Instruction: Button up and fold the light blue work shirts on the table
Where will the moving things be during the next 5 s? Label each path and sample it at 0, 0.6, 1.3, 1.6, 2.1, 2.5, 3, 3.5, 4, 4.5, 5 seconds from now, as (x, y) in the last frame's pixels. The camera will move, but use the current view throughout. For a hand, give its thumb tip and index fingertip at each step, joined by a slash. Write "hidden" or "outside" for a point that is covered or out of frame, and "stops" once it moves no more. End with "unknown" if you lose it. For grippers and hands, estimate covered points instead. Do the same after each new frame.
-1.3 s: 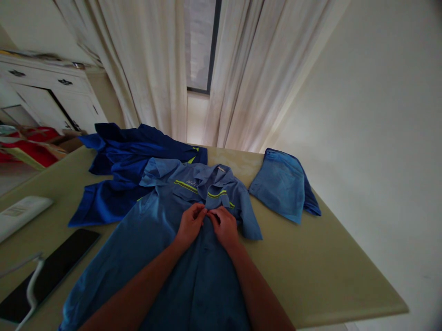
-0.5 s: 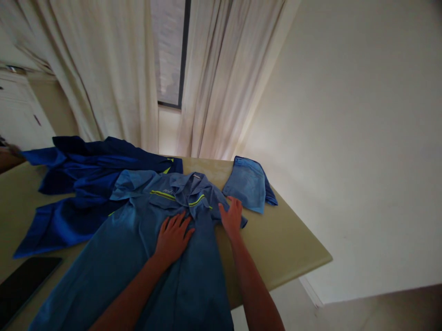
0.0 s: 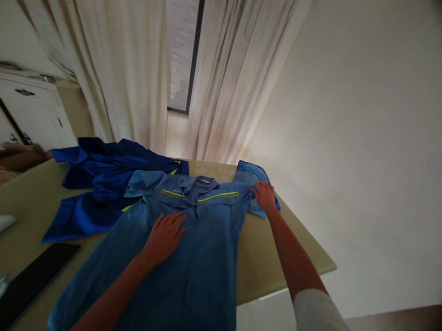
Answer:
light blue work shirt with yellow stripes: (177, 246) (192, 241) (190, 240) (194, 241) (196, 242) (193, 244) (194, 246) (195, 251) (197, 243) (197, 235) (197, 239)
left hand: (182, 227)/(185, 216) (162, 238)/(161, 229) (168, 181)/(167, 182) (184, 199)/(179, 188) (191, 201)/(186, 191) (188, 201)/(186, 193) (189, 205)/(190, 195) (195, 206)/(199, 201) (198, 212)/(201, 213) (205, 190)/(204, 192) (204, 195)/(206, 193)
right hand: (254, 190)/(252, 189) (215, 210)/(218, 198) (217, 207)/(219, 198) (218, 207)/(220, 198) (231, 200)/(234, 195) (246, 199)/(257, 200) (219, 215)/(215, 212) (217, 210)/(220, 200) (226, 216)/(225, 207) (220, 212)/(214, 204) (214, 211)/(212, 204)

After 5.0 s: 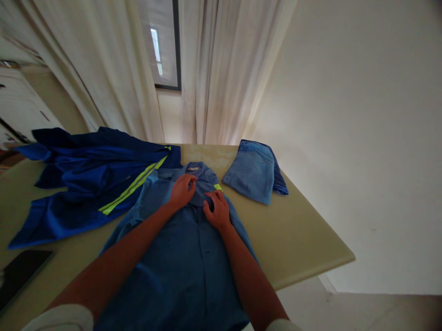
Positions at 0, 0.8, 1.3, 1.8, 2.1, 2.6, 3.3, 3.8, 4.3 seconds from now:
light blue work shirt with yellow stripes: (186, 234) (184, 246) (186, 238) (185, 242) stops
left hand: (194, 184)/(197, 182) (191, 220)/(197, 217) (191, 221)/(196, 217) (192, 221)/(196, 221) (192, 221)/(197, 219) (191, 221)/(195, 220) (189, 223)/(194, 223) (189, 221)/(192, 221) (189, 223)/(194, 219)
right hand: (205, 202)/(203, 194) (198, 224)/(199, 219) (205, 217)/(203, 217) (199, 220)/(197, 219) (201, 218)/(199, 215) (199, 220)/(196, 224) stops

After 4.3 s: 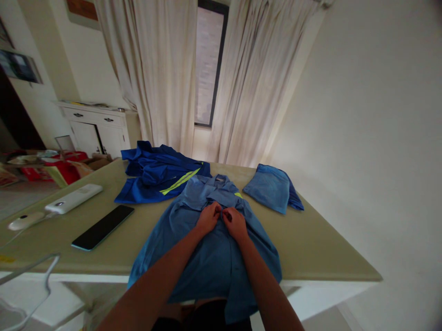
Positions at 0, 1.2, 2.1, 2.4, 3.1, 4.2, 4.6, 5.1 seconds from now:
left hand: (216, 215)/(221, 211) (221, 215)/(224, 212) (221, 210)/(220, 210) (222, 222)/(222, 217) (228, 237)/(230, 236) stops
right hand: (224, 214)/(221, 214) (225, 213)/(225, 214) (220, 231)/(224, 230) (232, 230)/(229, 230) (236, 239)/(232, 238) (235, 240)/(232, 241) (235, 240)/(231, 240) (237, 238)/(232, 245)

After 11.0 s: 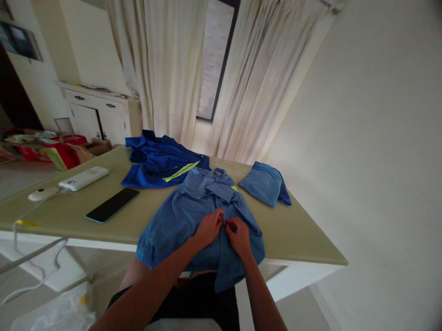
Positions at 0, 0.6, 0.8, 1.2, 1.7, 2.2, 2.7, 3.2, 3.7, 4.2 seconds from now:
left hand: (221, 221)/(225, 217) (222, 221)/(221, 221) (223, 221)/(221, 222) (226, 221)/(220, 222) (223, 220)/(220, 222) (224, 220)/(224, 221) (222, 220)/(223, 221) (222, 222)/(222, 221) (224, 219)/(225, 219) (226, 214)/(225, 212)

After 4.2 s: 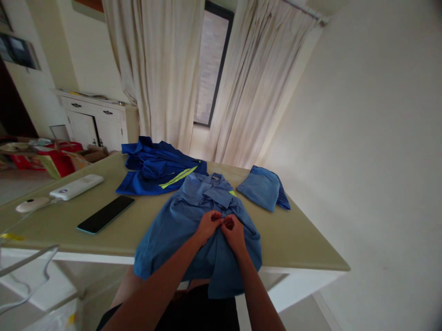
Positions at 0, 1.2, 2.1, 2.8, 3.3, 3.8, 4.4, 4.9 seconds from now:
left hand: (224, 220)/(223, 218) (221, 221)/(224, 218) (219, 219)/(223, 219) (221, 223)/(226, 224) (226, 235)/(233, 229) (220, 227)/(228, 224) (221, 228)/(225, 223) (221, 228)/(223, 223)

